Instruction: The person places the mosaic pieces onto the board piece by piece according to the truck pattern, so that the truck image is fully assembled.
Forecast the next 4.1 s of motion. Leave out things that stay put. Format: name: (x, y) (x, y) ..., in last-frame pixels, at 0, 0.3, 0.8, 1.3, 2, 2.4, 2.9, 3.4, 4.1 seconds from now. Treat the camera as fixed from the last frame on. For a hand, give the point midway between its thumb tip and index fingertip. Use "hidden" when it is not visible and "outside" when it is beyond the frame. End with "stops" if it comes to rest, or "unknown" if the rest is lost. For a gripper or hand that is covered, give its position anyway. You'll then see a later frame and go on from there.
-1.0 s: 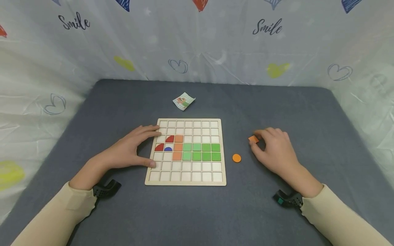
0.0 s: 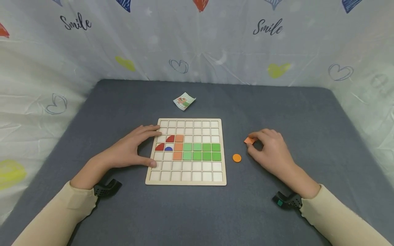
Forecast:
orange square tile: (250, 141) (245, 141) (235, 143) (215, 150) (186, 155) (174, 156) (167, 156) stops
right hand: (247, 142) (243, 143) (233, 145) (213, 151) (184, 156) (171, 157) (165, 158) stops

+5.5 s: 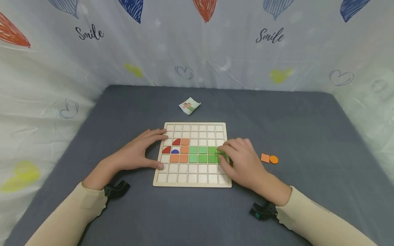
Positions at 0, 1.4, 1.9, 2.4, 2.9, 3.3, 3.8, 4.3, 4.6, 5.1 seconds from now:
orange square tile: (265, 158) (264, 157) (261, 159) (254, 158) (244, 160) (227, 159) (201, 159) (183, 158) (174, 158) (166, 157)
right hand: (217, 154) (262, 159) (259, 161) (252, 160) (242, 161) (226, 159) (200, 160) (181, 160) (174, 159) (164, 157)

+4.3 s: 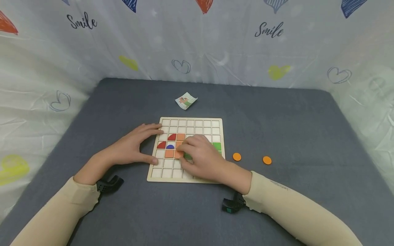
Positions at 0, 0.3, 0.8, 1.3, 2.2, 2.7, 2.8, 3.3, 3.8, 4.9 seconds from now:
orange square tile: (179, 154) (170, 154) (162, 153) stops
right hand: (177, 156) (170, 156) (159, 153) (158, 154) (166, 155) (181, 157) (186, 157) (208, 153) (225, 155) (236, 159)

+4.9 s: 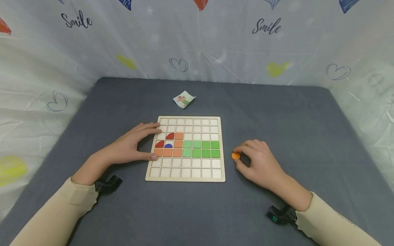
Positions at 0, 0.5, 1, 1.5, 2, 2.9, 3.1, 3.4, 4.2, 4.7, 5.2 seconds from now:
orange round tile: (236, 156) (234, 154) (222, 155) (200, 157) (179, 160) (166, 162) stops
right hand: (234, 157) (232, 156) (220, 156) (198, 159) (176, 161) (164, 164) (164, 163) (165, 163) (174, 162) (201, 155) (223, 150)

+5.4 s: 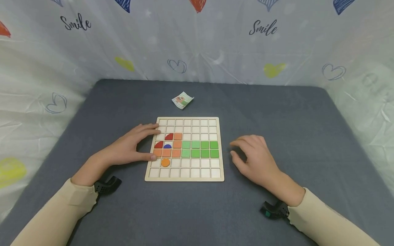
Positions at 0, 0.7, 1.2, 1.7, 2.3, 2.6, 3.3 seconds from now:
orange round tile: (264, 157) (264, 157) (264, 158) (262, 157) (250, 156) (238, 155) (209, 159)
right hand: (230, 149) (257, 151) (259, 158) (258, 158) (246, 157) (234, 156) (204, 161)

